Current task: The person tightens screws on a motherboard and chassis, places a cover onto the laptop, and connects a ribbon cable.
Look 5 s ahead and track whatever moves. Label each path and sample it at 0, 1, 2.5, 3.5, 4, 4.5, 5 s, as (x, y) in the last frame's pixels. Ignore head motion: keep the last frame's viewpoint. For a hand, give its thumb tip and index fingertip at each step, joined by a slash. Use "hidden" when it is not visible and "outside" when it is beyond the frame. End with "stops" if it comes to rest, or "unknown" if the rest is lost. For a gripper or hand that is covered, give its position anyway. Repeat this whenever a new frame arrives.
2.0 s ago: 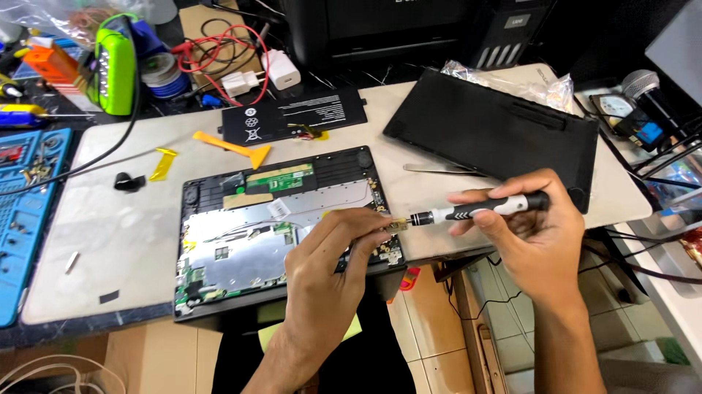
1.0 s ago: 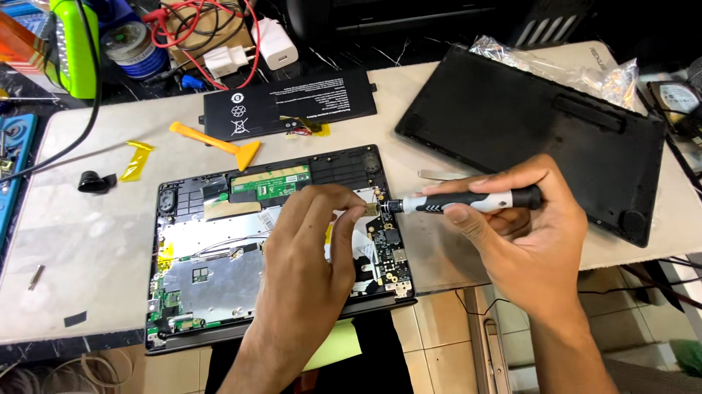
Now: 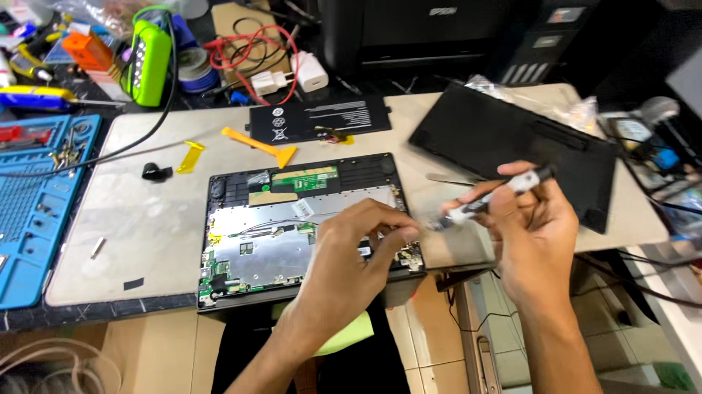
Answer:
black and white precision screwdriver: (488, 199) (598, 221) (466, 173) (419, 112) (409, 143) (407, 153) (444, 121)
black laptop bottom cover: (516, 148) (523, 150) (310, 215) (309, 170) (307, 207) (313, 214) (319, 177)
left hand: (412, 226)/(416, 226) (474, 183)/(490, 177) (199, 220)/(158, 184) (193, 172)/(167, 152) (221, 213)/(170, 187) (232, 227)/(185, 193) (238, 198)/(179, 155)
right hand: (504, 186)/(500, 179) (597, 226)/(599, 209) (440, 179)/(449, 201) (400, 117)/(422, 138) (402, 150)/(417, 178) (398, 159)/(413, 182) (426, 116)/(448, 151)

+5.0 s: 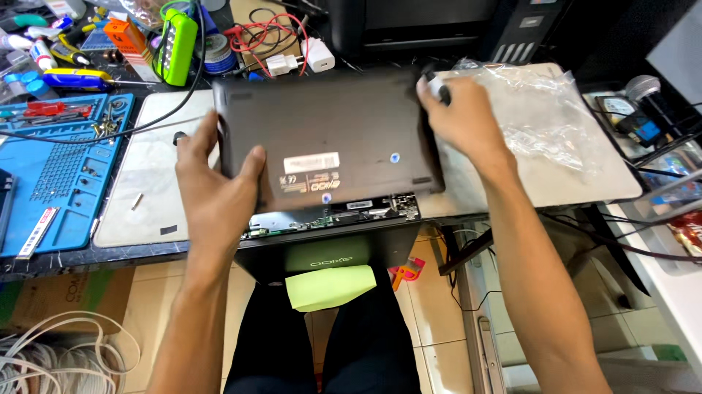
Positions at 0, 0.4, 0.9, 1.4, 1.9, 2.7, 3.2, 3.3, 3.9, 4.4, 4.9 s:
black and white precision screwdriver: (437, 89) (629, 79) (643, 173) (621, 172) (482, 136) (434, 134) (439, 138) (437, 139) (450, 139) stops
black laptop bottom cover: (327, 140) (442, 43) (506, 111) (498, 122) (491, 118) stops
left hand: (259, 147)/(211, 112) (370, 60)/(296, 9) (433, 93)/(413, 79) (445, 98)/(400, 91) (417, 162)/(425, 152) (381, 153)/(381, 144) (376, 140)/(382, 145) (377, 138)/(381, 144) (371, 145)/(373, 142) (372, 141)/(372, 141) (372, 138)/(376, 141)
right hand: (421, 84)/(440, 116) (617, 44)/(556, 99) (613, 148)/(610, 130) (585, 159)/(589, 151) (508, 116)/(496, 108) (440, 129)/(464, 108) (444, 134)/(467, 130) (446, 136)/(469, 134) (470, 136)/(496, 136) stops

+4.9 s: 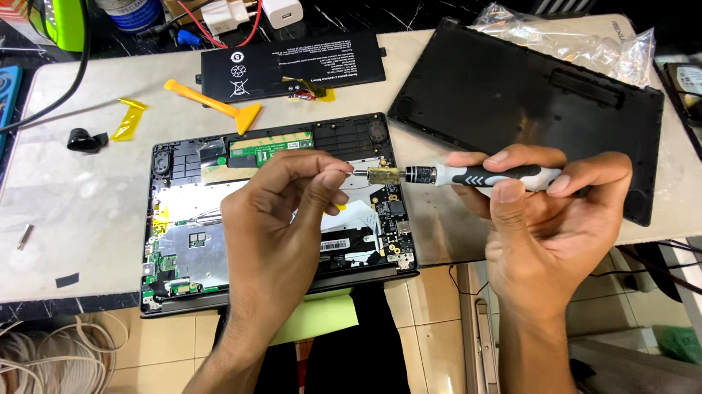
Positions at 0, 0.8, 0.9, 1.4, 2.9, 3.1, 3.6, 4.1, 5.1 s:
black and white precision screwdriver: (472, 176) (483, 181) (486, 181) (489, 188) (501, 167) (470, 173) (451, 185) (443, 209) (431, 211)
left hand: (337, 171)/(344, 173) (352, 180)/(361, 165) (351, 181)/(357, 159) (348, 185)/(352, 176) (375, 244)/(365, 190) (393, 266)/(395, 224) (420, 293)/(404, 238) (420, 295)/(403, 239) (411, 285)/(401, 235)
right hand: (510, 187)/(559, 187) (521, 188)/(567, 199) (525, 190)/(569, 201) (531, 196)/(581, 206) (521, 157)/(576, 99) (465, 159)/(492, 83) (433, 189)/(448, 117) (419, 218)/(435, 179) (391, 239)/(427, 197)

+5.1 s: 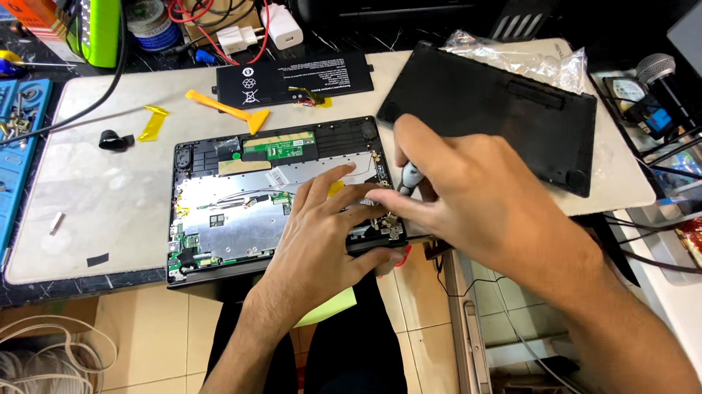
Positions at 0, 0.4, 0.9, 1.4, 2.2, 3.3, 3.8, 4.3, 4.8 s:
black and white precision screwdriver: (409, 181) (412, 179) (407, 176) (418, 187) (444, 134) (438, 141) (458, 141) stops
left hand: (397, 253)/(387, 212) (394, 252)/(387, 212) (397, 253)/(385, 214) (397, 257)/(385, 209) (358, 155)/(360, 156) (356, 146)/(364, 153) (339, 151)/(345, 150) (353, 154)/(355, 153) (356, 151)/(359, 152)
right hand: (379, 206)/(406, 169) (386, 203)/(402, 177) (382, 203)/(400, 166) (398, 208)/(407, 180) (433, 143)/(478, 113) (426, 148)/(469, 128) (455, 145)/(504, 127) (456, 148)/(511, 132) (460, 149)/(514, 137)

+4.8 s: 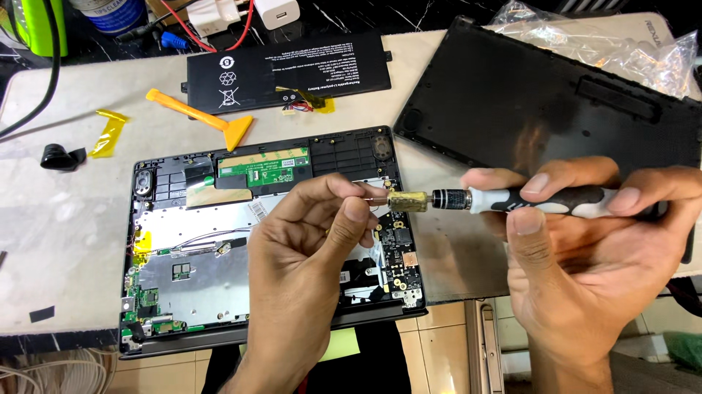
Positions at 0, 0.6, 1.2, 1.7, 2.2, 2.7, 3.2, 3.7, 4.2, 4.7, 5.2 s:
black and white precision screwdriver: (521, 201) (523, 212) (540, 143) (472, 132) (427, 144) (404, 148) (398, 154) (403, 153) (401, 153) (423, 201) (505, 309)
left hand: (359, 201)/(365, 197) (376, 223)/(376, 210) (402, 241)/(383, 198) (421, 256)/(392, 208) (419, 250)/(391, 207) (424, 259)/(390, 206) (424, 258)/(390, 207) (427, 259)/(390, 207) (427, 255)/(390, 208) (431, 267)/(390, 207) (431, 318)/(400, 251)
right hand: (519, 209)/(618, 207) (532, 217)/(616, 214) (486, 136)/(589, 60) (431, 141)/(486, 46) (403, 156)/(425, 108) (384, 159)/(398, 117) (381, 154)/(393, 117) (379, 157)/(401, 109) (378, 161)/(406, 110) (402, 184)/(427, 152) (492, 256)/(503, 242)

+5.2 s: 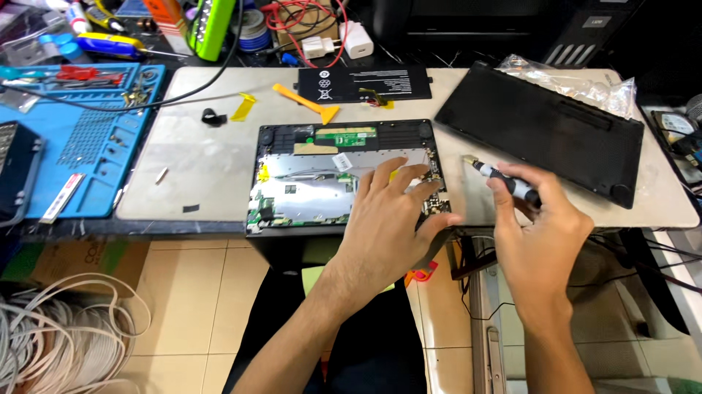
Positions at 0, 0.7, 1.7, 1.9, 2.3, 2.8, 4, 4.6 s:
black and white precision screwdriver: (505, 182) hidden (408, 147) stops
left hand: (458, 218)/(438, 187) (320, 190)/(326, 175) (244, 167)/(256, 169) (246, 166)/(256, 164) (248, 175)/(251, 172) (242, 174)/(250, 171) (254, 168)/(254, 166) (252, 163)/(252, 161)
right hand: (498, 180)/(504, 169) (357, 186)/(352, 181) (273, 178)/(278, 177) (272, 175)/(274, 175) (274, 175)/(276, 177) (275, 173)/(277, 177) (273, 182)/(281, 184) (273, 180)/(275, 182)

